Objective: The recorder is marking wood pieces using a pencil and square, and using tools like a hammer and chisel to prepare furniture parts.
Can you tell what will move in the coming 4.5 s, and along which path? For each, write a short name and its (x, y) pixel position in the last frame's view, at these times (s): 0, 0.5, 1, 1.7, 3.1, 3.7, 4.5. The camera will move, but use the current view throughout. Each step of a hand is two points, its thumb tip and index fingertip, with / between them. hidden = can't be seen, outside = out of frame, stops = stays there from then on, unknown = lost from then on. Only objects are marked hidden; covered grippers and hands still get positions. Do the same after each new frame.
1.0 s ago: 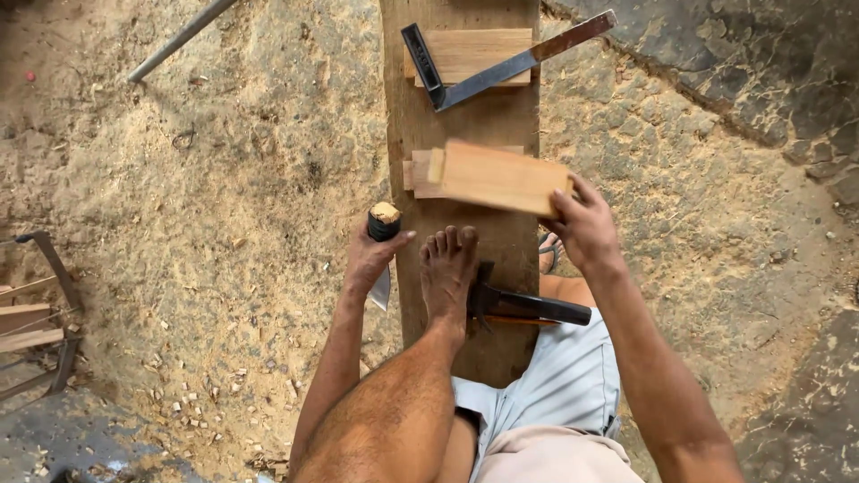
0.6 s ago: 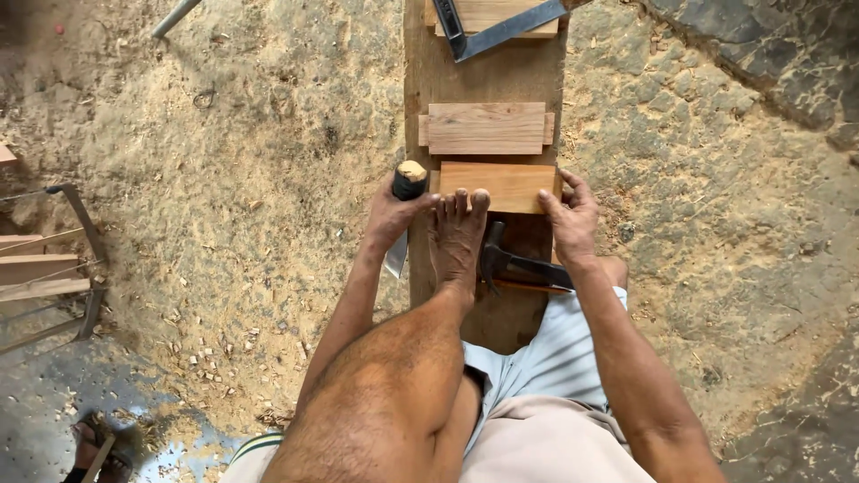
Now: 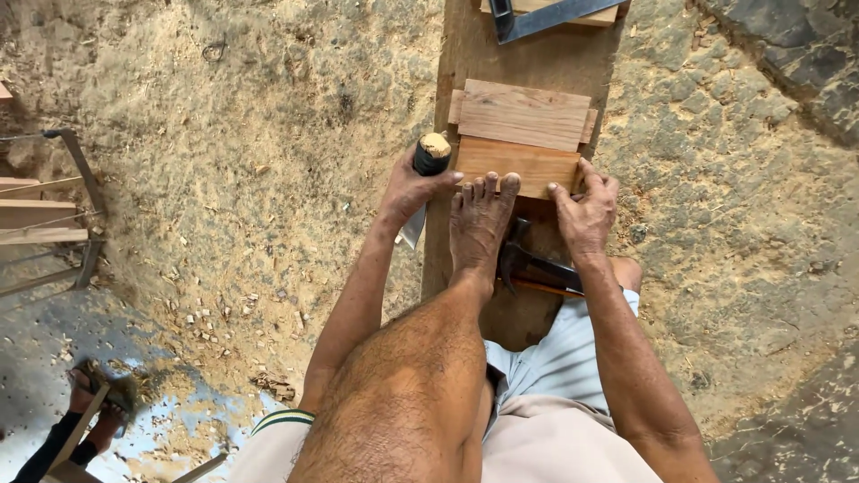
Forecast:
orange-toned wood piece with tenons: (517, 168) (513, 165) (513, 166) (513, 160) (513, 172) outside outside
tan wood piece with tenons: (553, 9) (553, 9) (553, 9) (553, 9) (553, 9) (553, 9) outside
left hand: (462, 175)/(445, 142) (465, 170)/(449, 135) (466, 174)/(450, 124) (467, 177)/(452, 126) (459, 180)/(445, 140) (459, 168)/(444, 128) (468, 194)/(454, 157)
right hand: (551, 187)/(582, 158) (548, 182)/(578, 155) (548, 183)/(575, 152) (548, 180)/(577, 150) (547, 192)/(581, 176) outside (557, 35)/outside

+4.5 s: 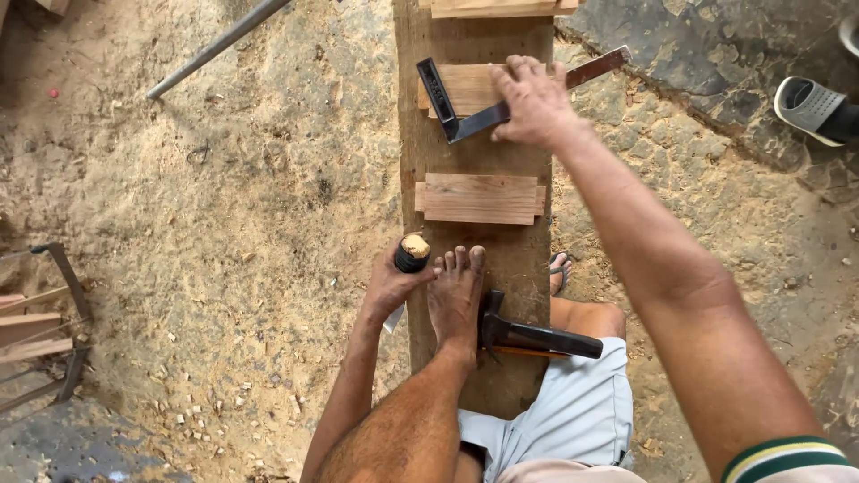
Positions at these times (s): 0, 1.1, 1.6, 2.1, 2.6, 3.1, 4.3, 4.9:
tan wood piece with tenons: (475, 89) (494, 226) (482, 245) (479, 243) (473, 239) (475, 235) (474, 226) (474, 226)
chisel with black-wrapped handle: (405, 275) (390, 274) (400, 268) (403, 258) (399, 257) (402, 258) (389, 279) (468, 352)
black claw hammer: (532, 337) (532, 337) (532, 337) (532, 337) (532, 337) (532, 337) (545, 345) (700, 467)
left hand: (439, 270)/(423, 236) (422, 263)/(406, 245) (429, 257)/(416, 242) (436, 254)/(413, 209) (433, 257)/(414, 210) (434, 258)/(411, 211) (417, 296)/(399, 273) (528, 361)/(524, 320)
right hand: (497, 125)/(494, 53) (526, 218)/(533, 204) (529, 245)/(547, 226) (522, 240)/(537, 224) (519, 237)/(532, 222) (516, 237)/(531, 215) (513, 339)/(525, 318) (649, 423)/(651, 430)

